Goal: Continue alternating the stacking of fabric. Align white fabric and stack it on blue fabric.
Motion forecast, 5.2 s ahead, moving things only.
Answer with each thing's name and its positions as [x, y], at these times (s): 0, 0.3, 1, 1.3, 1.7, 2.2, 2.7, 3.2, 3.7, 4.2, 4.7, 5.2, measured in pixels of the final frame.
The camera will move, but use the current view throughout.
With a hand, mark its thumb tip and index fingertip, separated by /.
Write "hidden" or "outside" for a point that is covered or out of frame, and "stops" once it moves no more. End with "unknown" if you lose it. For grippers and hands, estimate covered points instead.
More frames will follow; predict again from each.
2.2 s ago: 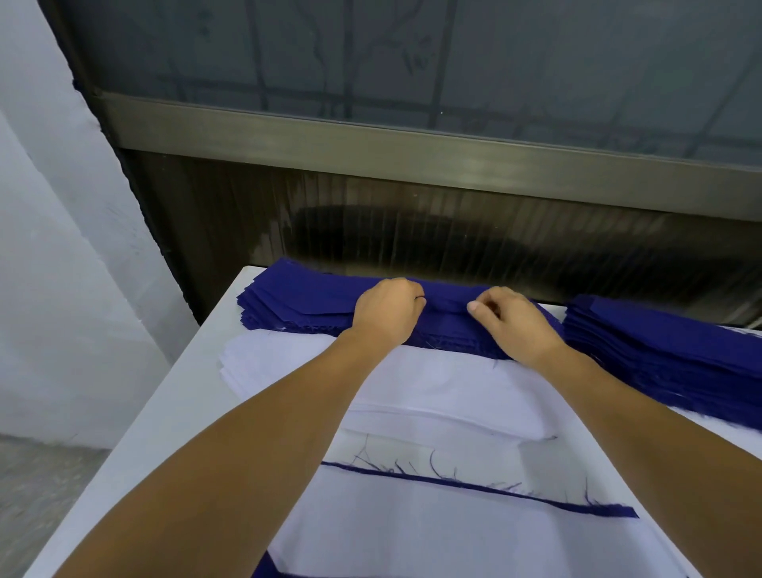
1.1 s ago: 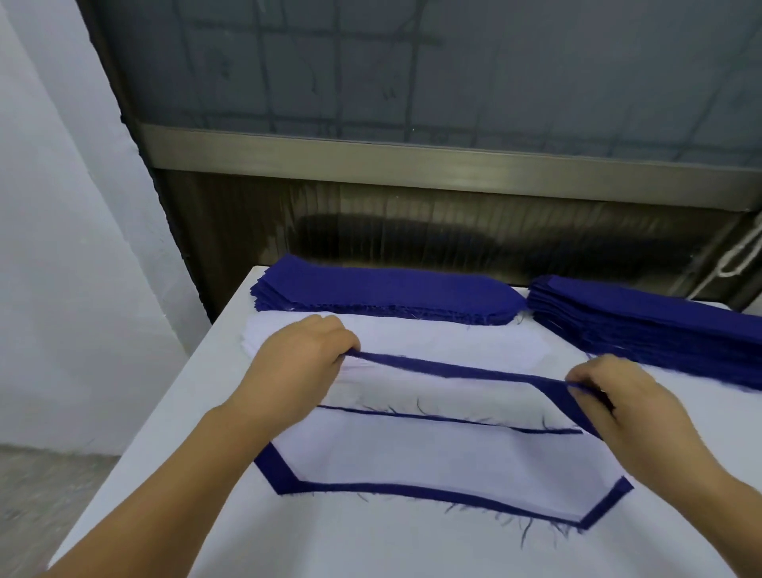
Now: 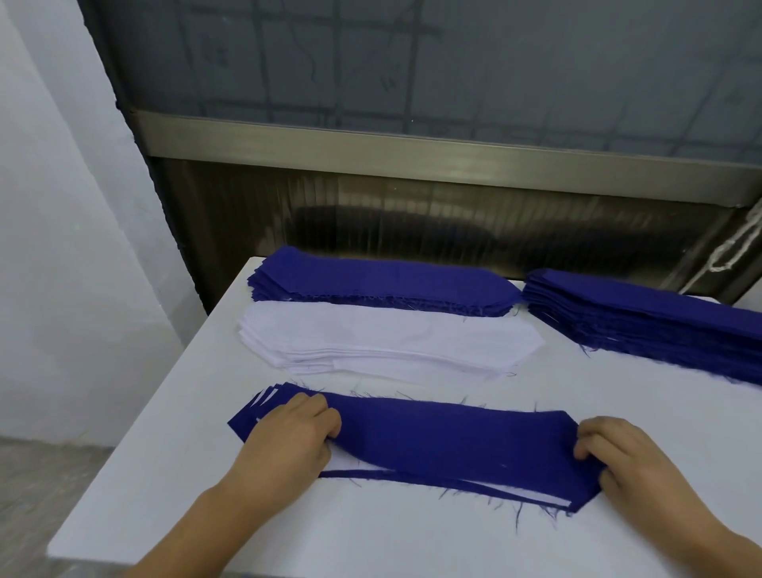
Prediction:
blue fabric piece: [383, 280] [383, 280] [383, 280] [383, 280] [383, 280] [393, 273] [395, 268] [428, 342] [439, 406] [431, 426] [438, 406] [438, 406]
left hand: [310, 460]/[329, 452] [323, 444]/[338, 435] [356, 449]/[338, 440] [368, 415]/[357, 411] [400, 279]/[402, 275] [412, 286]/[404, 276] [370, 272]/[377, 274] [340, 352]/[346, 352] [311, 429]/[331, 418] [326, 460]/[339, 430] [390, 353]/[393, 343] [425, 339]/[416, 324]
right hand: [626, 480]/[586, 463] [630, 460]/[598, 442] [591, 450]/[602, 469] [563, 404]/[562, 398] [459, 291]/[457, 284] [451, 279]/[458, 292] [454, 284]/[453, 283] [518, 371]/[518, 377] [573, 485]/[546, 451] [555, 476]/[555, 482] [489, 365]/[486, 358] [461, 328]/[463, 339]

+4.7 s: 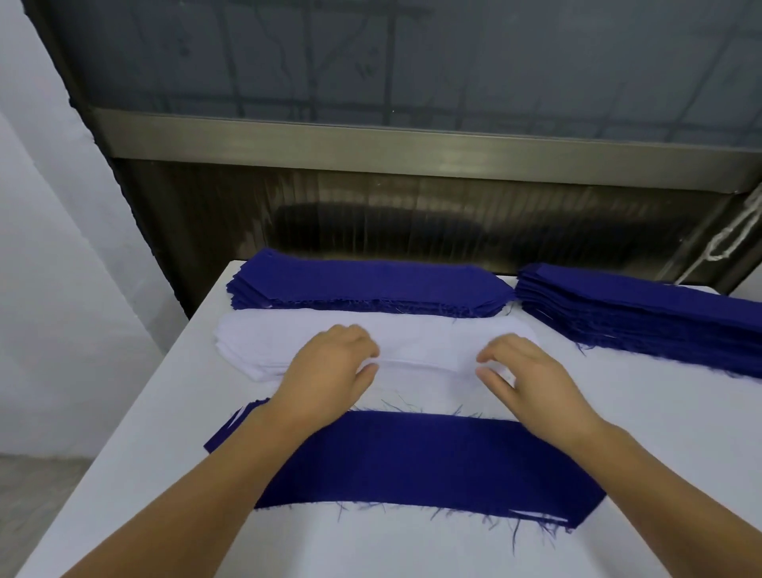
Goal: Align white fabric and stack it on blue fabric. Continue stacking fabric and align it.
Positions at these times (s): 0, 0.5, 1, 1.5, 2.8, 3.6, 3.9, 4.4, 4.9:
white fabric piece: [387, 338] [390, 342] [396, 340] [406, 380] [410, 453] [410, 453] [410, 453] [410, 453] hidden
white fabric piece: hidden hidden hidden [387, 336] [387, 336] [395, 341] [392, 338] [413, 425] [411, 447]
left hand: [375, 362]/[379, 352] [413, 344]/[404, 328] [386, 327]/[388, 324] [298, 387]/[310, 381] [379, 360]/[386, 349] [401, 321]/[401, 327] [351, 321]/[355, 322] [292, 438]/[318, 426] [332, 477]/[330, 465]
right hand: [481, 372]/[477, 364] [451, 331]/[454, 343] [443, 337]/[448, 325] [520, 401]/[508, 390] [479, 355]/[475, 347] [431, 336]/[446, 336] [463, 333]/[464, 328] [532, 435]/[515, 437] [522, 483]/[521, 476]

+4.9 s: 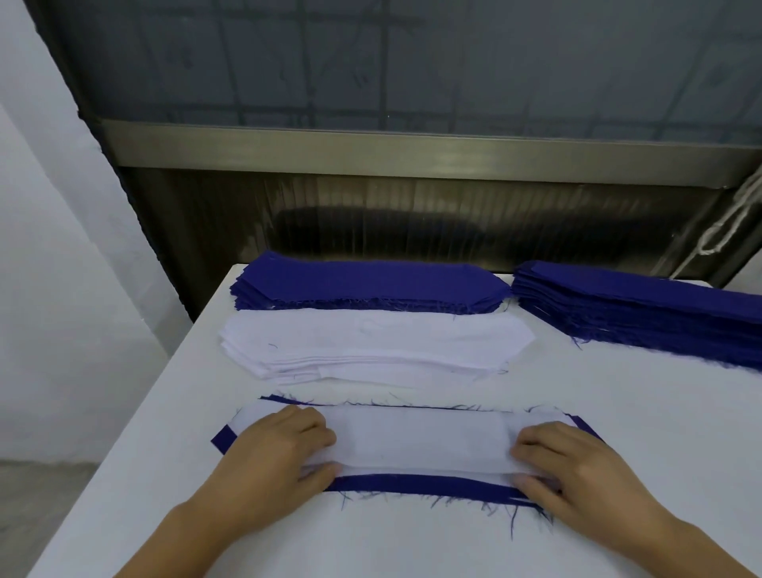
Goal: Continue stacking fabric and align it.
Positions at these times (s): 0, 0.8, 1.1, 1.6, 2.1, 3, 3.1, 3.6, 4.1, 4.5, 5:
blue fabric piece: [371, 281] [371, 281] [371, 281] [396, 268] [397, 273] [419, 401] [418, 382] [414, 440] [415, 445] [420, 467] [420, 467]
left hand: [335, 468]/[333, 457] [353, 358]/[356, 357] [393, 284]/[393, 273] [407, 291]/[398, 280] [394, 275]/[394, 278] [316, 381]/[332, 377] [316, 359]/[333, 352] [286, 498]/[320, 466] [331, 439]/[327, 470] [328, 421]/[315, 423] [387, 288]/[387, 278]
right hand: [518, 471]/[518, 465] [489, 355]/[488, 360] [446, 286]/[443, 283] [436, 281]/[440, 291] [421, 276]/[435, 286] [522, 396]/[523, 410] [528, 373]/[520, 383] [545, 455]/[520, 452] [543, 471]/[526, 463] [547, 403]/[558, 428] [444, 292]/[446, 287]

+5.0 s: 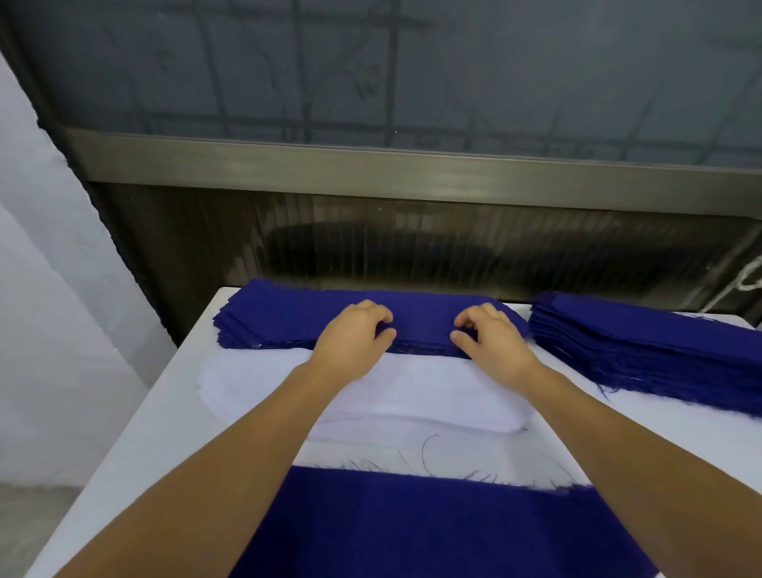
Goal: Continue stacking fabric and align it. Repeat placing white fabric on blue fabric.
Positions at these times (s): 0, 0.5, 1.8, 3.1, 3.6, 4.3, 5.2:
blue fabric piece: [393, 315] [398, 311] [385, 309] outside outside outside outside
white fabric piece: [381, 386] [381, 386] [381, 386] [381, 386] [381, 386] [381, 386] [416, 387]
left hand: [390, 327]/[390, 313] [404, 328]/[395, 317] [303, 314]/[309, 313] [262, 539]/[300, 534] outside/[298, 576] [371, 409]/[376, 401] [406, 375]/[406, 375]
right hand: [455, 331]/[456, 324] [452, 316]/[456, 332] [469, 324]/[463, 317] outside outside [494, 409]/[490, 397] [457, 393]/[467, 380]

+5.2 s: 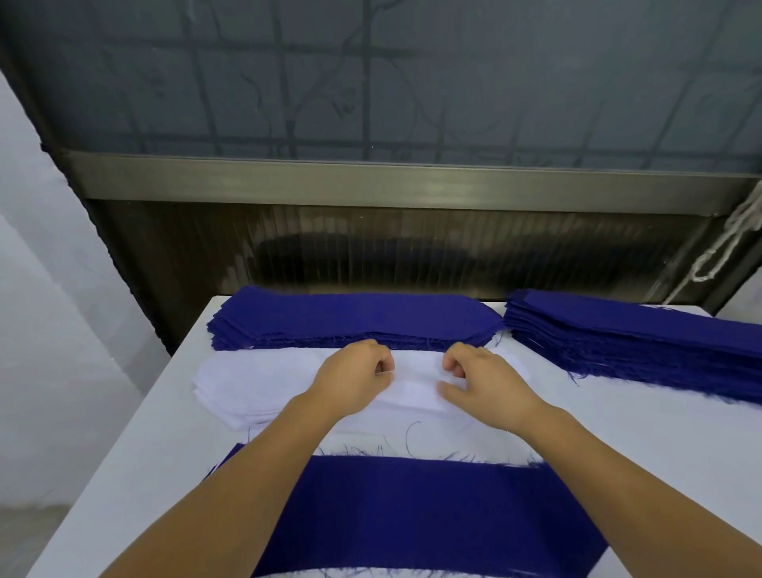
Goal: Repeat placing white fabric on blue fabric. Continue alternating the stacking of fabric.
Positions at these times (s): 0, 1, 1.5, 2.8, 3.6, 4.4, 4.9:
white fabric piece: [399, 379] [414, 439] [410, 502] [405, 503] [405, 503] [405, 503] hidden
white fabric piece: hidden [365, 382] [365, 382] [395, 380] [385, 373] [415, 439] [411, 498]
left hand: [389, 368]/[390, 368] [286, 424]/[291, 428] [266, 521]/[280, 529] [398, 386]/[392, 381] [309, 363]/[316, 363] [300, 425]/[306, 421] [260, 535]/[290, 524]
right hand: [437, 383]/[446, 370] [546, 436]/[548, 445] [561, 512]/[539, 518] [454, 378]/[458, 385] [465, 375]/[465, 372] [541, 434]/[539, 445] [555, 518]/[537, 516]

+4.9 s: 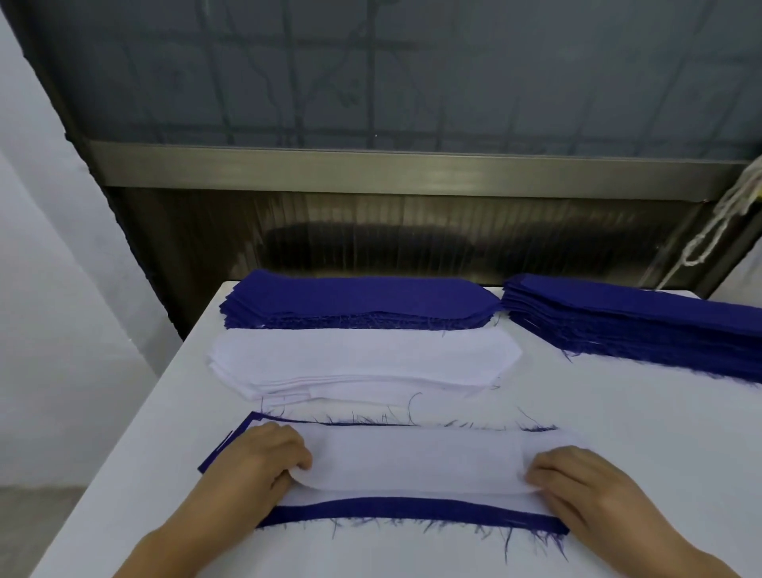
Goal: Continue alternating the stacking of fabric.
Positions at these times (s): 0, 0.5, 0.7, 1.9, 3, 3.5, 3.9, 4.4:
blue fabric piece: [361, 296] [361, 296] [361, 296] [390, 298] [430, 450] [408, 461] [407, 462] [414, 470]
left hand: [274, 491]/[302, 479] [299, 470]/[284, 482] [295, 438]/[278, 457] [389, 294]/[387, 294] [302, 408]/[313, 412] [270, 480]/[291, 473] [282, 492]/[298, 488] [298, 443]/[290, 454]
right hand: [545, 471]/[530, 474] [549, 483]/[551, 488] [551, 458]/[559, 463] [426, 293]/[438, 307] [532, 426]/[532, 437] [529, 487]/[526, 494] [537, 501]/[526, 503] [530, 438]/[553, 454]

